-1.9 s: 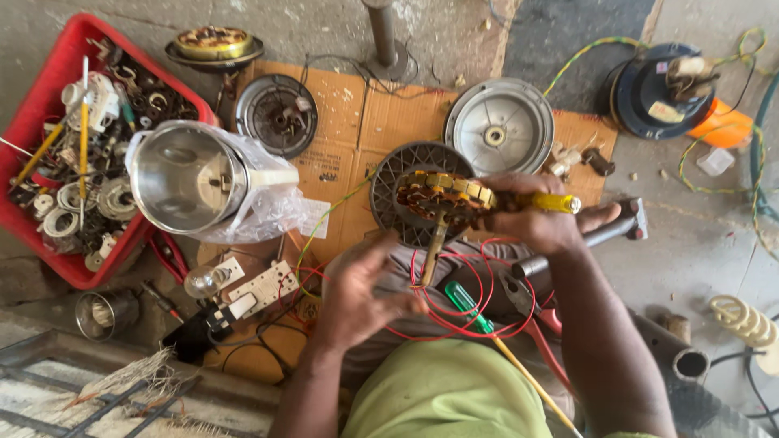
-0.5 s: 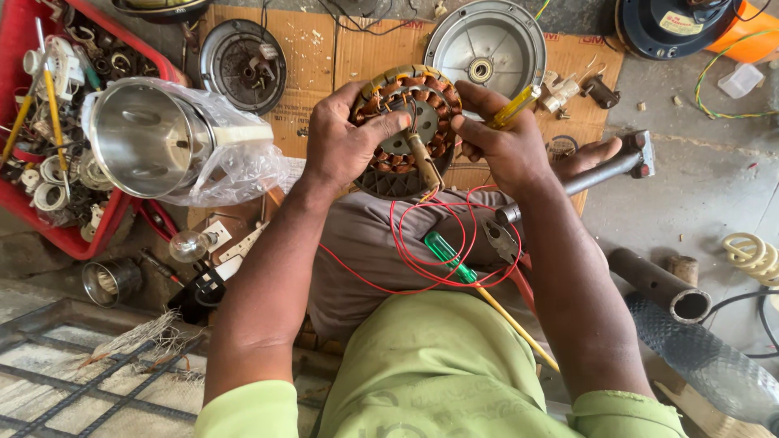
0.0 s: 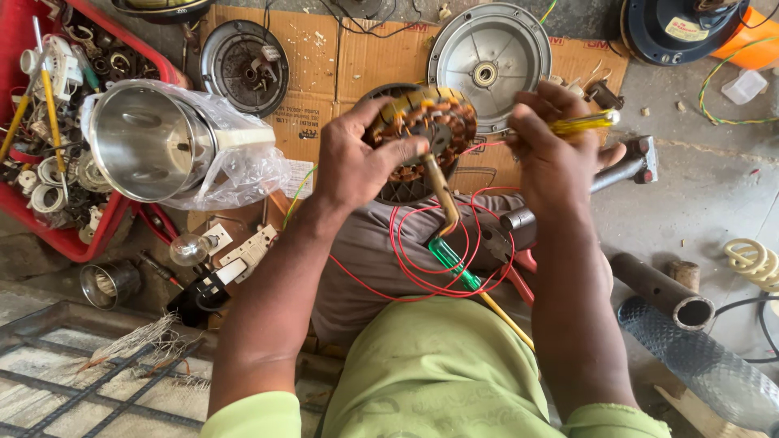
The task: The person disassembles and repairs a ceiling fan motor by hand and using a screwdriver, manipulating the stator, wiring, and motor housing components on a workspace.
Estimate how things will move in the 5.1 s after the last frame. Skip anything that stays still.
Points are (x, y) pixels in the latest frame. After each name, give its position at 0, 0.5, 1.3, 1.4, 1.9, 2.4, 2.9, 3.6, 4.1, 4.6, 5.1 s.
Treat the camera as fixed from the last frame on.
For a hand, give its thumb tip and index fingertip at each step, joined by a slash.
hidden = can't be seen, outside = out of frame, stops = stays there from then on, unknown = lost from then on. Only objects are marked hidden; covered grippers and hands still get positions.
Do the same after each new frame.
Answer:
copper-wound fan stator: (424, 128) (438, 188) (438, 201) (438, 202) (435, 193) (396, 154) (390, 162) (392, 207) stops
yellow-handled screwdriver: (579, 123) (569, 159) (575, 149) (581, 142) (559, 123) (481, 133) (565, 175) (488, 271) (484, 270) (470, 278) (467, 273)
left hand: (422, 144)/(411, 109) (427, 219)/(425, 180) (432, 232)/(427, 210) (431, 232)/(427, 211) (427, 215)/(430, 177) (455, 212)/(375, 126) (388, 166)/(364, 116) (375, 229)/(343, 139) (374, 229)/(347, 136) (375, 229)/(342, 137) (384, 226)/(345, 138)
right hand: (521, 113)/(540, 88) (537, 166)/(546, 148) (552, 160)/(553, 146) (563, 153)/(563, 141) (542, 145)/(527, 131) (485, 158)/(461, 144) (533, 177)/(542, 154) (421, 246)/(449, 231) (416, 247)/(447, 226) (395, 254)/(424, 231) (387, 252)/(420, 222)

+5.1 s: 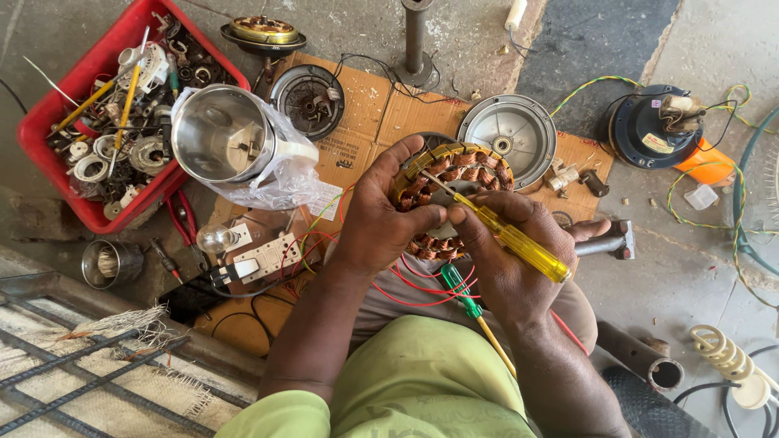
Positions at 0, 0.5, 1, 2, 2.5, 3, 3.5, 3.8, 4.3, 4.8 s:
copper-wound fan stator: (449, 200) (454, 187) (450, 169) (450, 186) (443, 214) (442, 214) (450, 180) (452, 162) (442, 149) (440, 148)
yellow-handled screwdriver: (515, 240) (518, 238) (527, 207) (612, 202) (596, 247) (531, 262) (556, 240) (584, 214) (530, 204) hidden
left hand: (442, 208)/(423, 142) (454, 204)/(415, 139) (443, 193)/(414, 131) (453, 207)/(442, 166) (452, 239)/(472, 212) (455, 244)/(475, 218) (441, 196)/(454, 159) (443, 179)/(445, 139) (430, 162)/(426, 110) (427, 159)/(421, 111)
right hand: (456, 212)/(482, 199) (462, 210)/(477, 197) (480, 189)/(482, 181) (579, 195)/(572, 190) (558, 246)/(557, 231) (504, 241)/(482, 245) (532, 230)/(532, 222) (555, 215)/(583, 206) (521, 216)/(543, 209) (516, 191)/(522, 198)

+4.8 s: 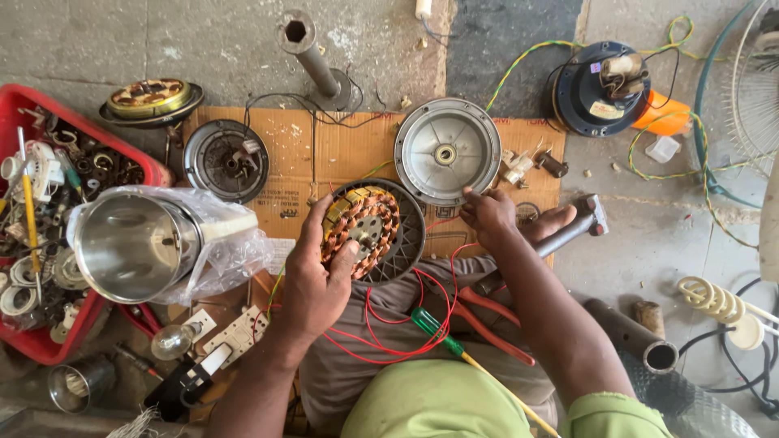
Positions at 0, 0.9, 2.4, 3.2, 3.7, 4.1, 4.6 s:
copper-wound fan stator: (360, 229) (359, 237) (349, 235) (353, 247) stops
white cylindrical capacitor with leads: (517, 169) (517, 169) (517, 169) (524, 176) (527, 182) (525, 194) (549, 202)
small white connector piece: hidden hidden hidden hidden (505, 179) (508, 189) (512, 203)
left hand: (352, 243)/(328, 194) (351, 246)/(327, 207) (343, 238)/(318, 209) (313, 280)/(262, 233) (432, 328)/(420, 294) (500, 291)/(494, 267) (515, 217)/(514, 182)
right hand: (469, 189)/(477, 190) (479, 183)/(487, 177) (425, 165)/(429, 151) (517, 188)/(520, 168) (521, 183)/(548, 182) (533, 177)/(536, 175) (554, 185)/(548, 175)

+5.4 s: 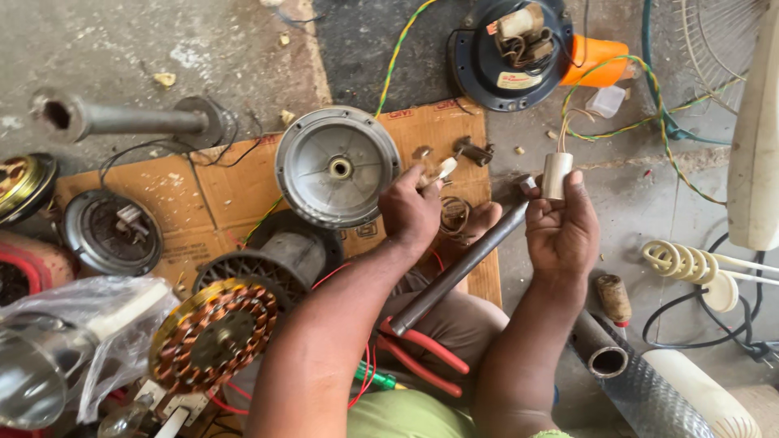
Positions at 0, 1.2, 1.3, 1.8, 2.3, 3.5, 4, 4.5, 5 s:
white cylindrical capacitor with leads: (556, 175) (460, 390) (465, 331) outside hidden hidden hidden hidden hidden
small white connector piece: (443, 170) (427, 172) stops
left hand: (438, 181)/(427, 169) outside/(49, 301) (146, 327)/(160, 294) outside outside (256, 382)/(250, 376) (239, 395)/(237, 394) (233, 397)/(231, 397) (238, 394)/(236, 392)
right hand: (579, 179)/(558, 172) (459, 364)/(454, 319) (466, 336)/(477, 294) (346, 432)/(320, 392) (396, 332)/(386, 334) (461, 237)/(457, 239) stops

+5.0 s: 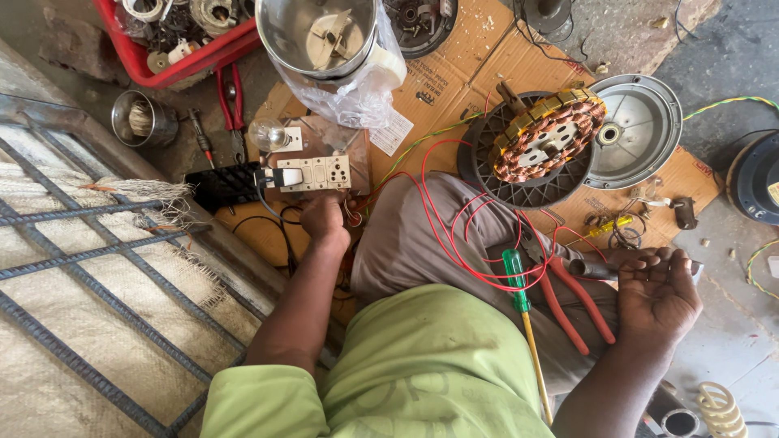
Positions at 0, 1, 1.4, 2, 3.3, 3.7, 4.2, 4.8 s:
white cylindrical capacitor with leads: hidden hidden hidden hidden hidden hidden (532, 4) outside
left hand: (342, 191)/(340, 187) (334, 183)/(330, 180) (334, 185)/(330, 182) (333, 184)/(330, 182) (335, 184)/(333, 182) (335, 182)/(335, 180) outside outside

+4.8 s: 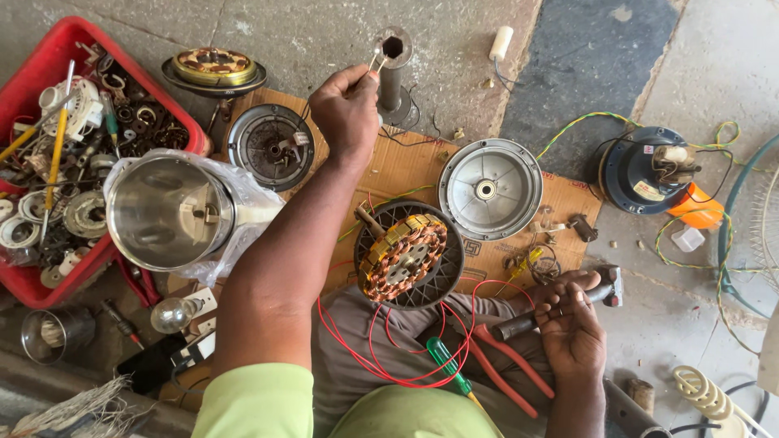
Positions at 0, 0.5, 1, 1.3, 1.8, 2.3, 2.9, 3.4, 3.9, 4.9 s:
copper-wound fan stator: (403, 257) (403, 257) (403, 257) (403, 257) (403, 257) (382, 270) (377, 274) (377, 282) (380, 276) (373, 290)
white cylindrical capacitor with leads: (351, 151) (369, 136) (474, 207) (576, 276) (538, 244) (500, 223) (498, 227) (547, 210) (492, 219) (482, 220)
silver fan motor cover: (489, 189) (489, 189) (489, 189) (489, 189) (489, 189) (489, 189) (497, 206) (553, 188) (575, 168) (567, 152)
left hand: (372, 73)/(368, 67) (361, 96)/(361, 89) (341, 176)/(340, 164) (559, 232)/(552, 218) (397, 260)/(381, 222) (332, 313)/(330, 306) (329, 320)/(331, 311) (328, 319)/(328, 308) (329, 319)/(330, 311) (321, 322)/(323, 317)
right hand: (581, 298)/(573, 286) (583, 302)/(574, 291) (560, 296)/(555, 281) (553, 309)/(592, 253) (531, 253)/(525, 242) (494, 233)/(505, 223) (526, 233)/(533, 228) (571, 234)/(589, 226) (585, 223)/(604, 222) (481, 237)/(493, 220)

